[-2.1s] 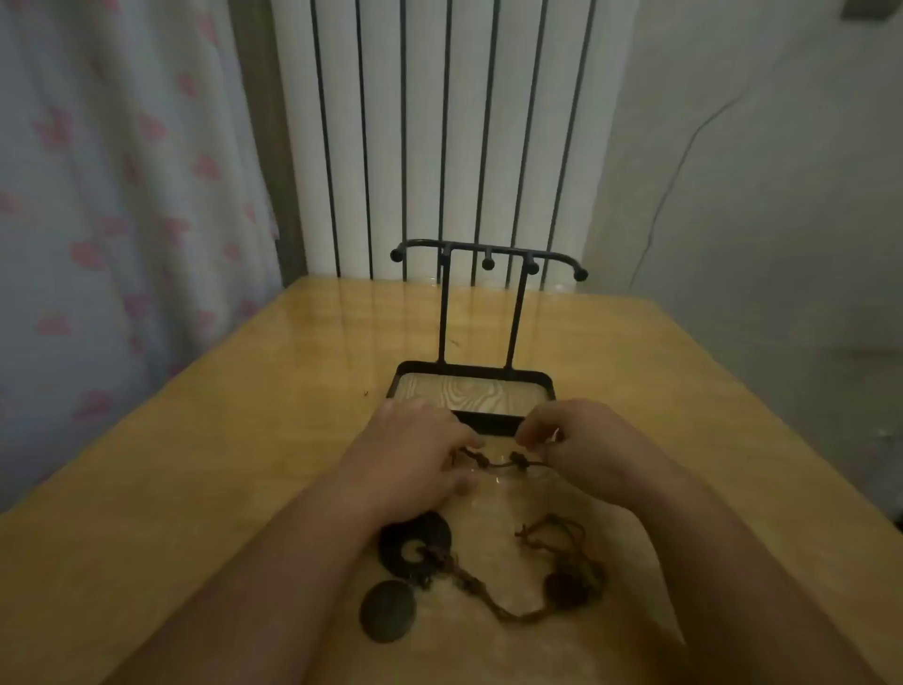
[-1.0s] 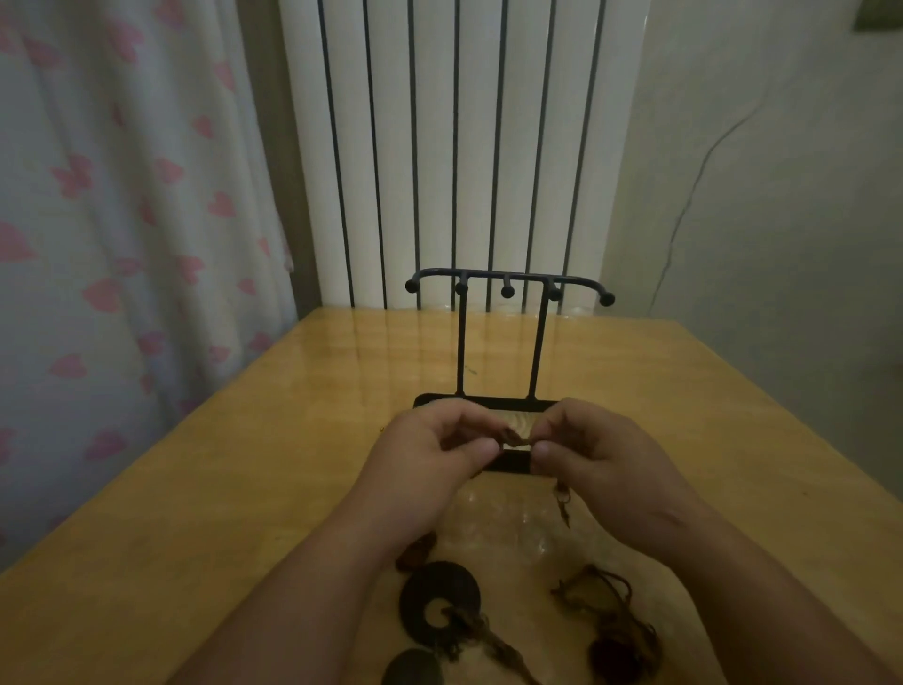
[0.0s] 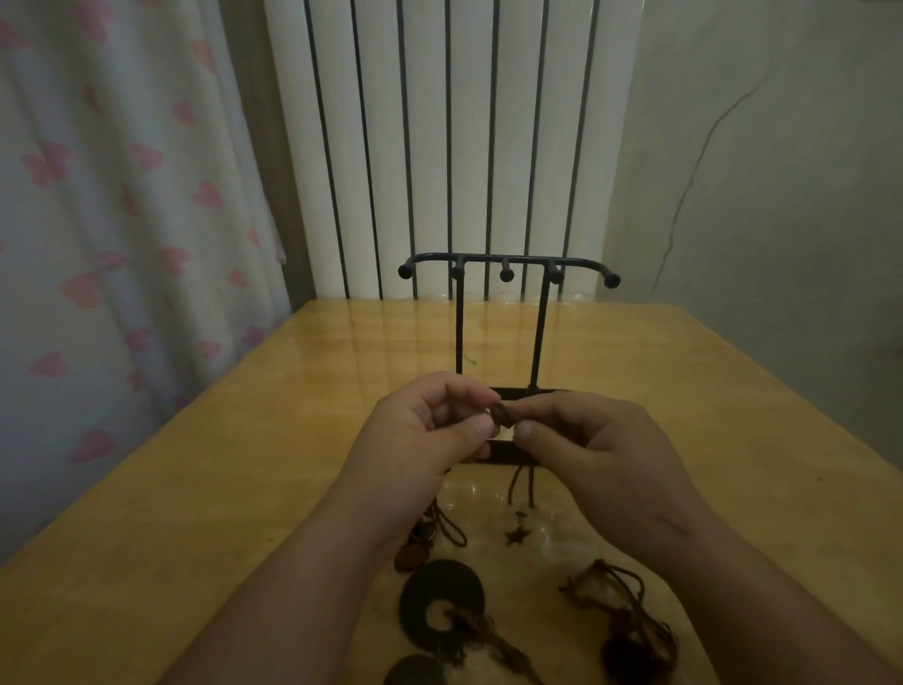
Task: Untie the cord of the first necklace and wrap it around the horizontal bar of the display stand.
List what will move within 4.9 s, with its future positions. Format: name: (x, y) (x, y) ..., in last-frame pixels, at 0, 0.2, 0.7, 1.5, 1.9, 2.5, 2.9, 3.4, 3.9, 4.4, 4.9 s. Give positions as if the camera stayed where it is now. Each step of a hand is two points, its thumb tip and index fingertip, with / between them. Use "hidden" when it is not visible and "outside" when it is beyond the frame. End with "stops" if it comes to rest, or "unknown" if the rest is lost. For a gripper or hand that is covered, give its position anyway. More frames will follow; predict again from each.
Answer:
brown cord necklace with leaf pendant and star charm: (499, 421) (508, 424) (508, 423) (482, 477) (491, 479) (491, 471) (497, 469) (495, 475) (513, 464) (514, 463) (496, 467)
left hand: (486, 423)/(506, 403) (488, 421)/(510, 399) (509, 436)/(521, 418) (507, 437)/(511, 399) (509, 427)/(511, 402) (503, 415)/(516, 409) (492, 415)/(513, 422) (507, 417)/(523, 417) (508, 413)/(524, 427) (510, 415)/(526, 430) (478, 399)/(495, 410)
right hand: (519, 417)/(495, 407) (527, 417)/(504, 430) (530, 412)/(522, 414) (536, 411)/(528, 399) (529, 410)/(509, 413) (521, 419)/(514, 416) (524, 427)/(508, 428) (513, 421)/(509, 422) (530, 426)/(526, 419) (526, 435)/(525, 413) (526, 424)/(529, 403)

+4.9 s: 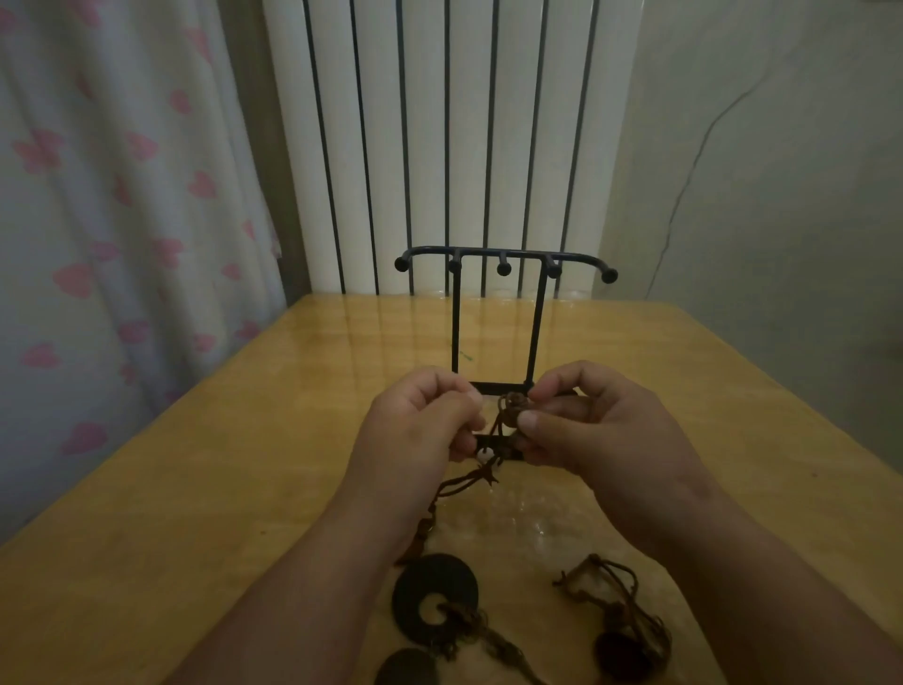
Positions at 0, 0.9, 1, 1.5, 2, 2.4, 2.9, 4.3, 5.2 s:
left hand: (474, 392)/(491, 403) (490, 404)/(504, 416) (489, 403)/(505, 415) (491, 406)/(511, 420) (491, 402)/(505, 420) (492, 407)/(508, 421) (495, 418)/(502, 414) (475, 412)/(471, 386) (472, 410)/(488, 378)
right hand: (522, 418)/(525, 396) (512, 417)/(509, 406) (514, 416)/(500, 405) (516, 420)/(498, 408) (518, 424)/(509, 422) (509, 429)/(510, 433) (527, 409)/(511, 399) (527, 431)/(515, 426) (571, 372)/(549, 378)

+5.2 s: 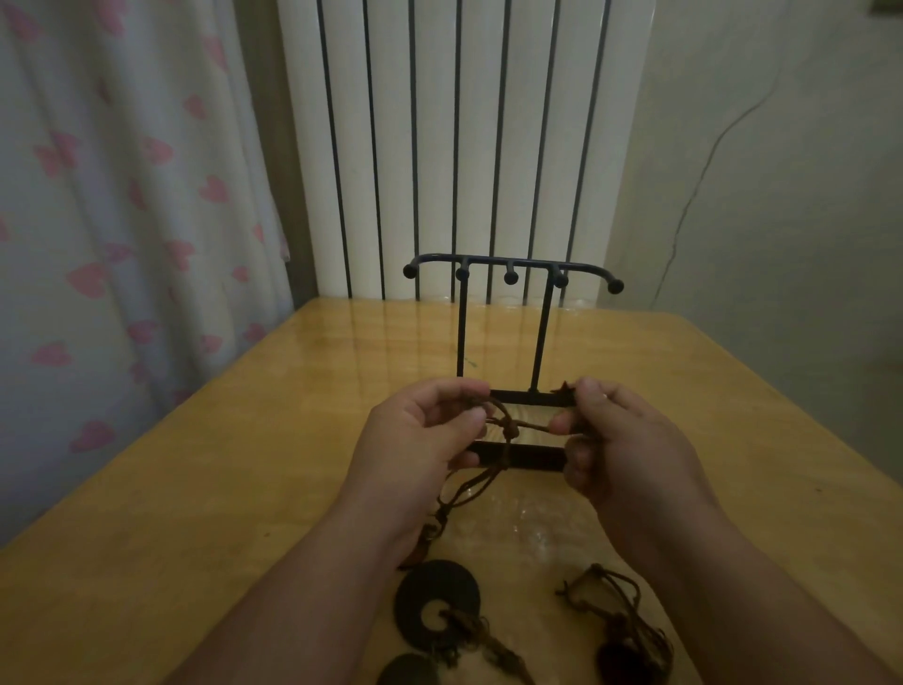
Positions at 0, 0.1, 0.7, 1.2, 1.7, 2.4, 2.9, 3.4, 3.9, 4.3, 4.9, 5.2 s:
brown cord necklace with leaf pendant and star charm: (490, 473) (491, 472) (496, 485) (544, 535) (566, 541) (567, 537) (567, 534) (546, 515) (529, 517) (537, 525) (562, 533) (554, 535)
left hand: (477, 417)/(494, 386) (485, 416)/(503, 381) (506, 420)/(501, 394) (500, 413)/(524, 408) (483, 420)/(505, 404) (487, 417)/(496, 388) (486, 411)/(508, 405) (473, 391)/(493, 428) (487, 403)/(502, 417) (481, 413)/(491, 410) (496, 418)/(505, 429) (477, 390)/(489, 428)
right hand: (577, 382)/(554, 387) (569, 387)/(551, 394) (518, 427)/(514, 414) (554, 443)/(542, 435) (528, 434)/(505, 444) (541, 401)/(520, 403) (551, 402)/(523, 421) (522, 427)/(518, 407) (509, 427)/(503, 425) (531, 423)/(515, 434) (534, 422)/(519, 425) (516, 441)/(499, 445)

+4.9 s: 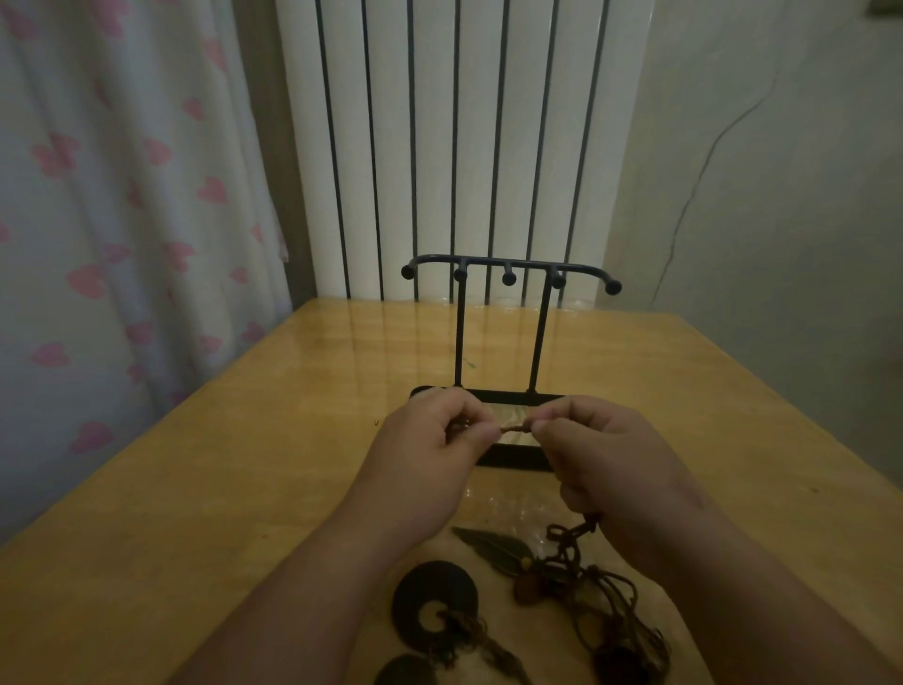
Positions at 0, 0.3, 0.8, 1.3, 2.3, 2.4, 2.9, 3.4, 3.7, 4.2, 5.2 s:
left hand: (493, 418)/(503, 430) (474, 391)/(487, 429) (479, 392)/(485, 434) (481, 397)/(496, 415) (498, 439)/(502, 419) (500, 435)/(503, 422) (499, 428)/(509, 421) (504, 428)/(510, 433) (506, 439)/(520, 447) (493, 444)/(511, 454) (504, 447)/(508, 465)
right hand: (532, 423)/(516, 426) (514, 441)/(496, 445) (499, 468)/(491, 465) (510, 449)/(493, 456) (513, 432)/(506, 427) (511, 434)/(507, 420) (521, 427)/(509, 422) (519, 427)/(506, 423) (516, 437)/(495, 448) (508, 451)/(488, 454) (495, 444)/(486, 440)

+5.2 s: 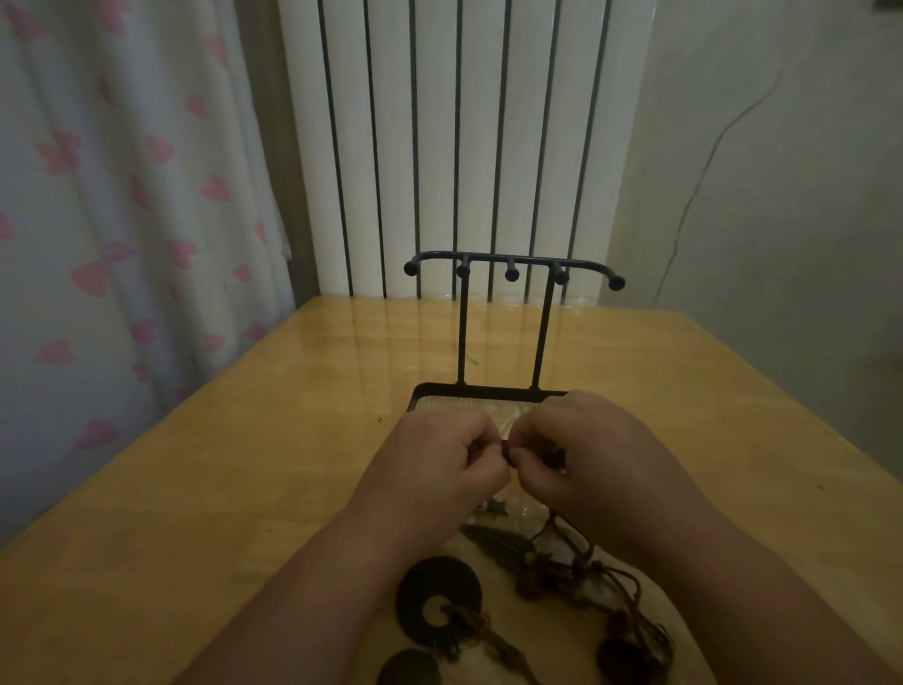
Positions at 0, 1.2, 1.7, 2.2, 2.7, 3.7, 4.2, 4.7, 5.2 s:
brown cord necklace with leaf pendant and star charm: (545, 531) (537, 539) (535, 536) (533, 538) (531, 514) (529, 508) (526, 510) (524, 516) (524, 517)
left hand: (507, 443)/(512, 460) (508, 443)/(519, 451) (511, 441)/(520, 454) (502, 443)/(513, 459) (486, 414)/(501, 432) (470, 409)/(490, 426) (482, 411)/(498, 427) (496, 412)/(507, 429) (491, 419)/(499, 441)
right hand: (498, 440)/(490, 436) (496, 442)/(499, 449) (498, 437)/(497, 440) (497, 448)/(507, 453) (504, 421)/(498, 428) (530, 409)/(524, 414) (505, 430)/(495, 407) (500, 433)/(493, 428) (503, 428)/(494, 402)

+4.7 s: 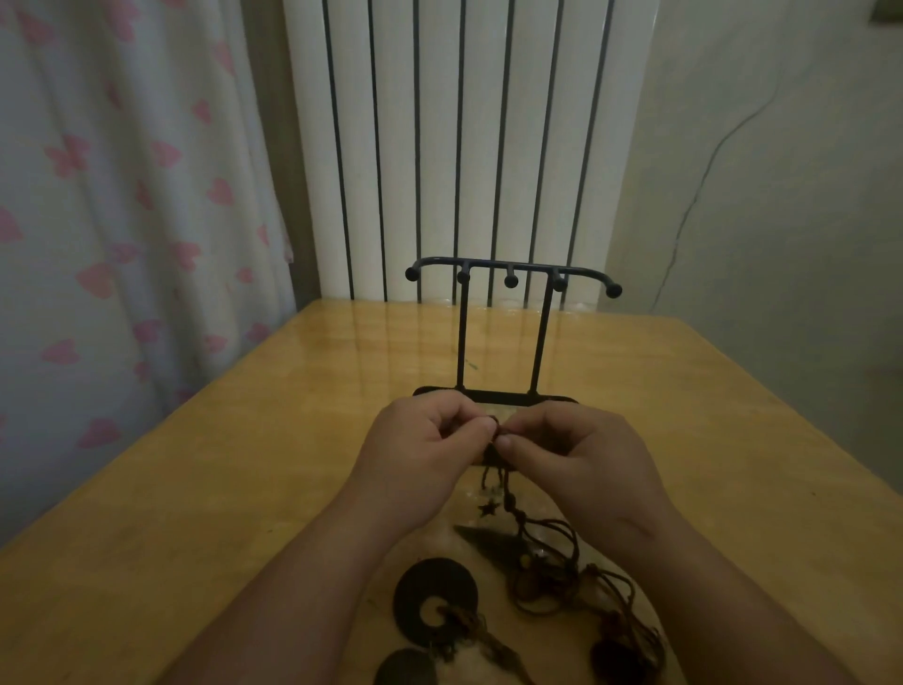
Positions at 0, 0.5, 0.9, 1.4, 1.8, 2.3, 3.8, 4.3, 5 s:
left hand: (494, 415)/(504, 432) (489, 423)/(497, 444) (498, 433)/(511, 437) (478, 419)/(491, 436) (488, 421)/(498, 438) (485, 419)/(497, 431) (478, 432)/(480, 366) (471, 434)/(465, 362) (464, 436)/(484, 379)
right hand: (497, 436)/(491, 431) (501, 432)/(492, 406) (505, 433)/(503, 423) (506, 428)/(494, 404) (515, 417)/(506, 412) (534, 422)/(513, 408) (511, 406)/(497, 423) (522, 413)/(509, 396) (550, 391)/(523, 394)

